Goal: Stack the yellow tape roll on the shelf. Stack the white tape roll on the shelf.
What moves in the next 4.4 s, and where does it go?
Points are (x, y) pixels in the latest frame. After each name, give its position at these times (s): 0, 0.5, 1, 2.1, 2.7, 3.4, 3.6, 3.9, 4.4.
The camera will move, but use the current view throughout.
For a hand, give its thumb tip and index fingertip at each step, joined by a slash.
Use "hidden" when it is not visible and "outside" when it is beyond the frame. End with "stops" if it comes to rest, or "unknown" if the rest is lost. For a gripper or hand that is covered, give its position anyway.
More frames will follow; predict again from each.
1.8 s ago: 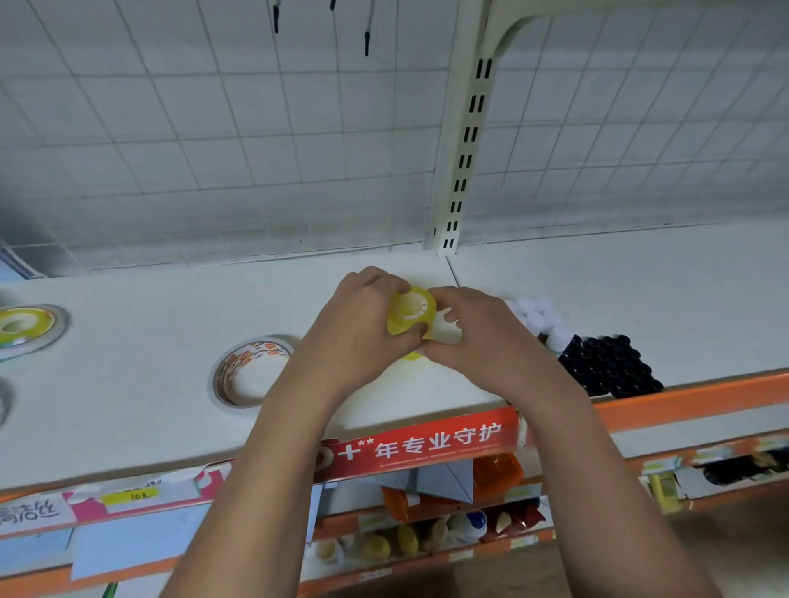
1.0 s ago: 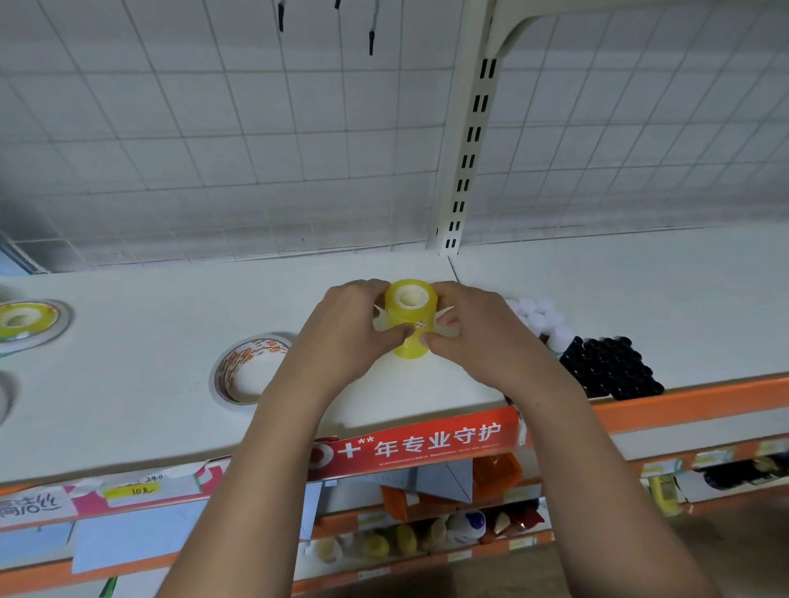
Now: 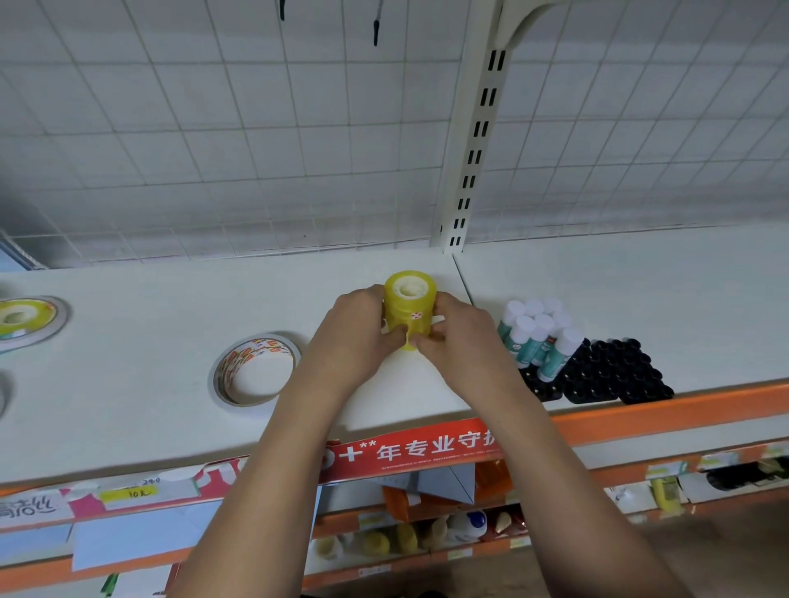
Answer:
green and white glue stick: hidden hidden hidden hidden outside outside outside outside (170, 375)
green and white glue stick: hidden hidden hidden hidden hidden hidden hidden outside (104, 361)
left hand: (403, 327)/(391, 317) (401, 310)/(391, 322) (400, 307)/(391, 308) outside outside outside outside outside (84, 386)/(112, 336)
right hand: (413, 335)/(417, 313) (408, 313)/(411, 294) (408, 317)/(419, 279) outside outside outside outside outside (168, 382)/(166, 359)

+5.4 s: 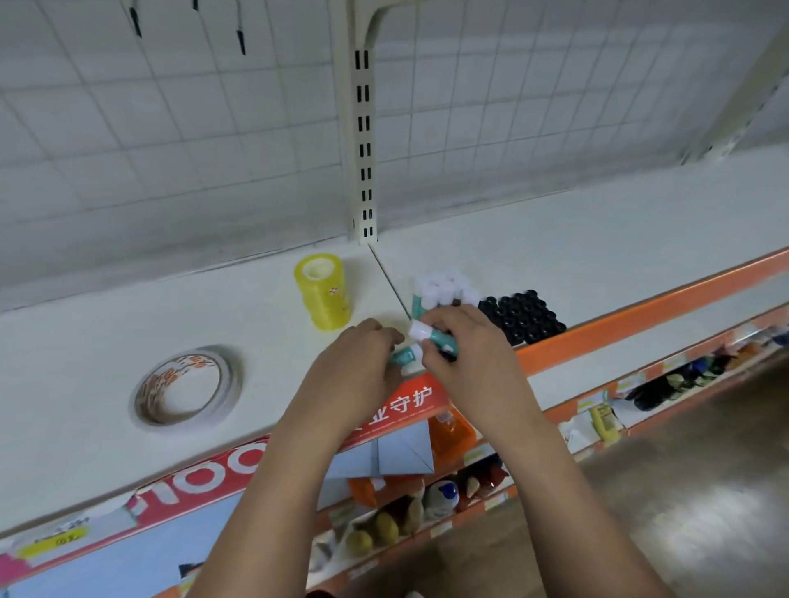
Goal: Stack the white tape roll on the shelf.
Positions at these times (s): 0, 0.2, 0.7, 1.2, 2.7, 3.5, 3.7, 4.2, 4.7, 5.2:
green and white glue stick: (434, 337) (435, 341) (446, 329) (465, 311) (469, 303) (469, 303) (469, 303) (466, 312) (455, 300) (450, 298)
green and white glue stick: (406, 355) (413, 349) (433, 333) (453, 317) (408, 347) (419, 333) (425, 321) (438, 322) (427, 309) (421, 307)
left hand: (399, 357)/(407, 334) (412, 333)/(413, 328) (430, 316)/(426, 307) (451, 305)/(454, 293) (411, 349)/(406, 340) (423, 329)/(405, 309) (430, 322)/(418, 298) (438, 324)/(439, 301) (428, 311)/(424, 293) (408, 326)/(395, 314)
right hand: (426, 342)/(421, 323) (427, 344)/(420, 323) (436, 336)/(440, 312) (466, 324)/(466, 308) (431, 343)/(424, 341) (446, 344)/(439, 338) (459, 337)/(465, 337) (467, 320)/(469, 307) (457, 310)/(462, 300) (462, 306)/(462, 295)

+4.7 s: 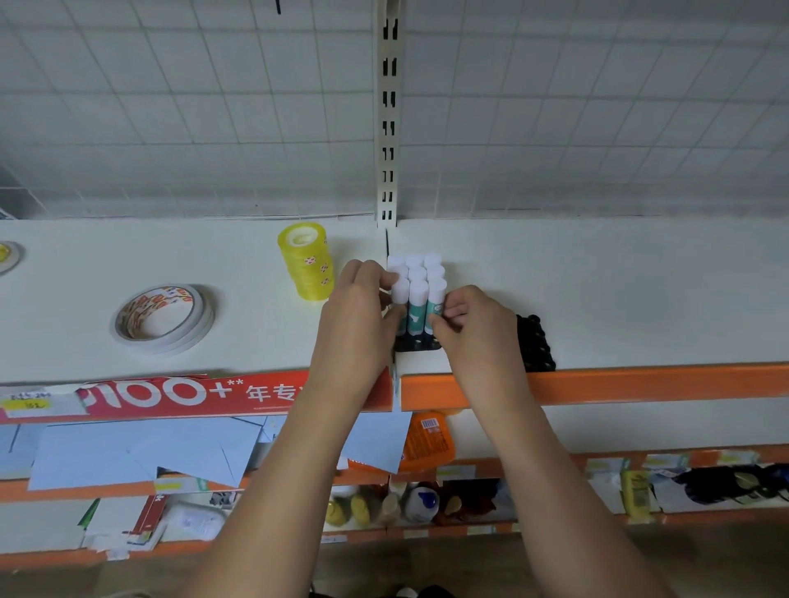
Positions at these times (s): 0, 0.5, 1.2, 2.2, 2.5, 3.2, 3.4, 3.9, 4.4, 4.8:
white tape roll with orange print: hidden hidden outside outside outside outside (3, 247) (19, 272) (115, 290) (154, 305)
white tape roll with orange print: (6, 256) (6, 256) (6, 256) (6, 256) (2, 258) outside (19, 262) (32, 263) (96, 266) (129, 282)
left hand: (397, 306)/(393, 287) (368, 315)/(358, 299) outside outside outside outside outside outside (32, 287)/(40, 241) (84, 304)/(91, 260)
right hand: (432, 314)/(443, 306) (426, 309)/(432, 298) outside outside outside outside outside outside/(17, 245) (72, 318)/(123, 256) (96, 338)/(166, 263)

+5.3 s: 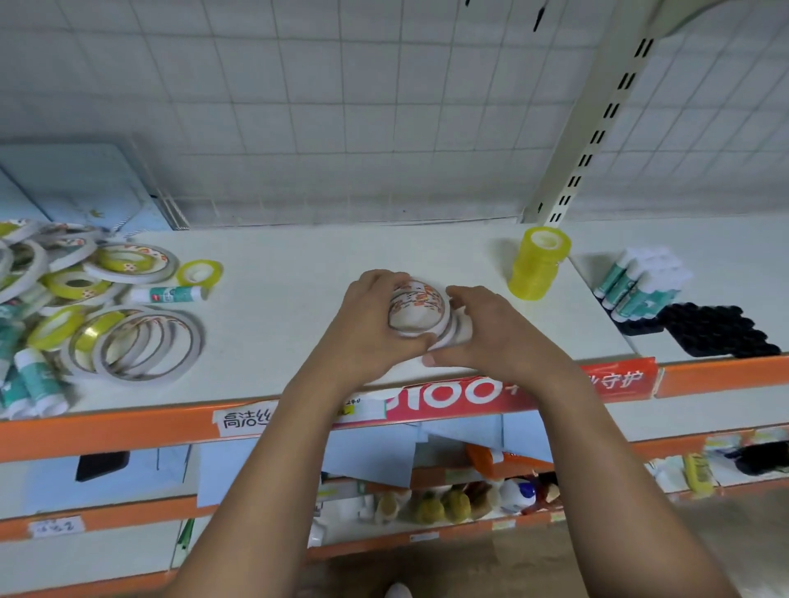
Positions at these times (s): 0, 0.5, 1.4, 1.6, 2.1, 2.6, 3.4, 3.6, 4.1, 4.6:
white tape roll with orange print: (425, 321) (424, 322) (425, 316) (426, 312) (424, 312) (422, 300) hidden hidden hidden hidden
white tape roll with orange print: (418, 309) (424, 311) (424, 307) (426, 305) (424, 303) (421, 288) stops
yellow tape roll: (99, 335) (99, 335) (99, 335) (99, 335) (99, 335) (99, 335) (99, 335) (99, 335) (128, 330) (249, 304)
yellow tape roll: (55, 328) (55, 328) (55, 328) (55, 328) (55, 328) (55, 328) (55, 328) (55, 328) (67, 313) (198, 296)
left hand: (434, 340)/(410, 277) (438, 354)/(403, 280) (436, 342)/(407, 297) (435, 340)/(407, 298) (419, 349)/(400, 304) (402, 334)/(380, 308) (77, 365)/(82, 353) (59, 351)/(62, 339) (44, 342)/(56, 329) (198, 311)/(181, 254)
right hand: (419, 359)/(437, 298) (424, 358)/(437, 312) (431, 355)/(434, 309) (431, 357)/(443, 316) (429, 357)/(444, 313) (418, 343)/(454, 262) (128, 352)/(134, 330) (113, 337)/(112, 322) (110, 354)/(113, 338) (225, 323)/(227, 294)

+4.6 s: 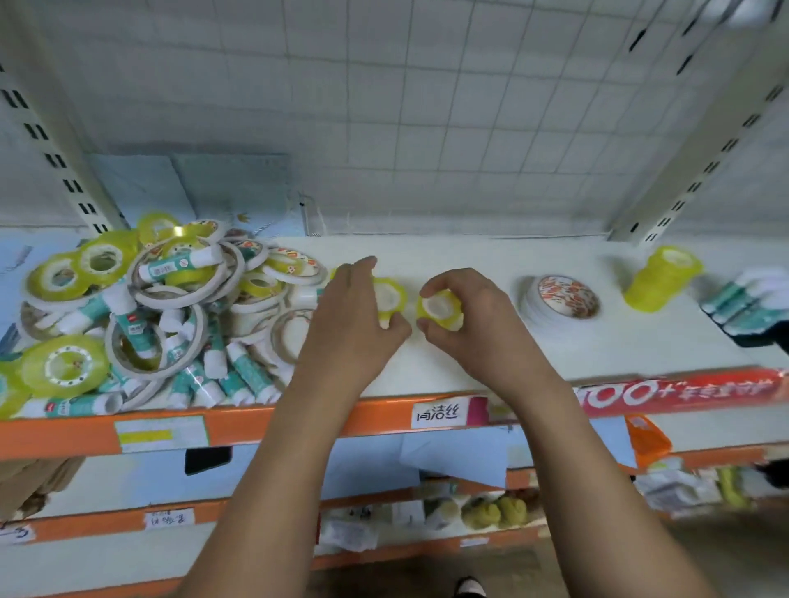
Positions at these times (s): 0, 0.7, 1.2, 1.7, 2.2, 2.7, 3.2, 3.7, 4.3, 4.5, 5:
yellow tape roll: (441, 308) (677, 330) (669, 334) (669, 337) (676, 326) (697, 325) hidden hidden hidden hidden hidden
yellow tape roll: (386, 300) (649, 308) (664, 322) (657, 329) (661, 320) stops
white tape roll with orange print: (337, 344) (337, 344) (337, 344) (337, 344) (337, 344) (337, 344) (337, 344) (344, 339) (376, 321) (421, 302) (559, 284)
white tape roll with orange print: (297, 335) (297, 335) (297, 335) (297, 335) (297, 335) (297, 335) (297, 335) (303, 333) (316, 335) (359, 313) (493, 280)
left hand: (400, 313)/(378, 261) (673, 324)/(658, 283) (688, 335)/(664, 296) (667, 347)/(646, 326) (670, 337)/(651, 328) (667, 335)/(647, 313) (491, 323)/(464, 310) (313, 359)/(298, 335) (340, 358)/(311, 313) (385, 339)/(350, 285) (524, 303)/(493, 261)
right hand: (423, 325)/(425, 298) (663, 342)/(673, 310) (686, 348)/(679, 304) (679, 348)/(671, 309) (680, 339)/(670, 315) (699, 324)/(691, 288) (497, 308)/(477, 278) (337, 364)/(327, 309) (367, 354)/(360, 292) (414, 334)/(407, 280) (554, 306)/(548, 257)

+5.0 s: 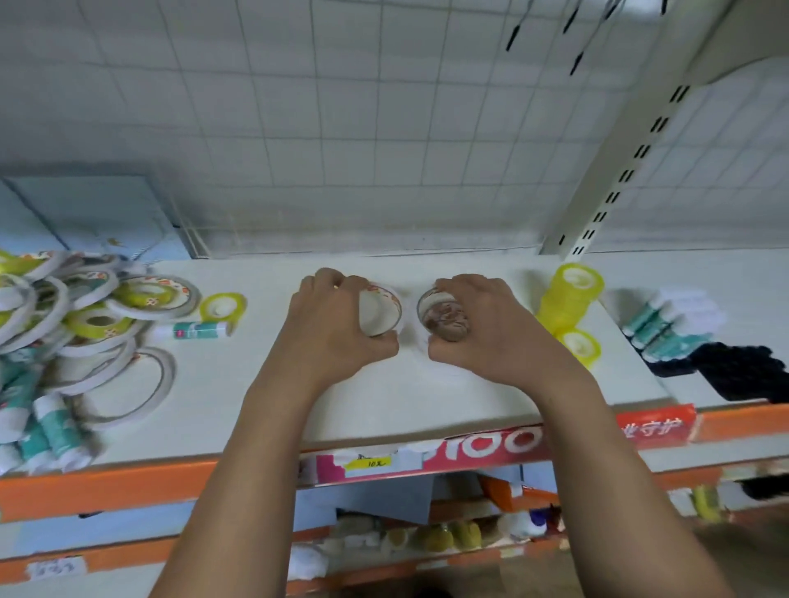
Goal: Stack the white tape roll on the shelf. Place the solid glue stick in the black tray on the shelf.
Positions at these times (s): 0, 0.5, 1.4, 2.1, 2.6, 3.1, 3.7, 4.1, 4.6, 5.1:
white tape roll with orange print: (445, 313) (467, 328) (469, 331) hidden hidden hidden hidden hidden hidden hidden
white tape roll with orange print: (375, 309) (461, 307) (460, 319) stops
green and white glue stick: (191, 330) (191, 330) (191, 330) (191, 330) (191, 330) (192, 336) (192, 343) (221, 359) (468, 356) (672, 372)
green and white glue stick: (62, 432) (62, 432) (62, 432) (62, 432) hidden hidden hidden (166, 378) (413, 354) (612, 370)
left hand: (393, 340)/(371, 289) (484, 337)/(451, 281) (472, 361)/(432, 317) (286, 367)/(259, 342) (53, 455)/(49, 444) (23, 458)/(65, 420) (44, 438)/(110, 409) (155, 391)/(164, 362) (413, 363)/(422, 338) (624, 374)/(620, 352)
right hand: (428, 342)/(433, 283) (463, 369)/(470, 298) (472, 365)/(477, 322) (311, 353)/(294, 326) (120, 429)/(104, 413) (147, 364)/(132, 351) (201, 345)/(200, 332) (205, 372)/(192, 342) (459, 365)/(452, 337) (666, 379)/(656, 349)

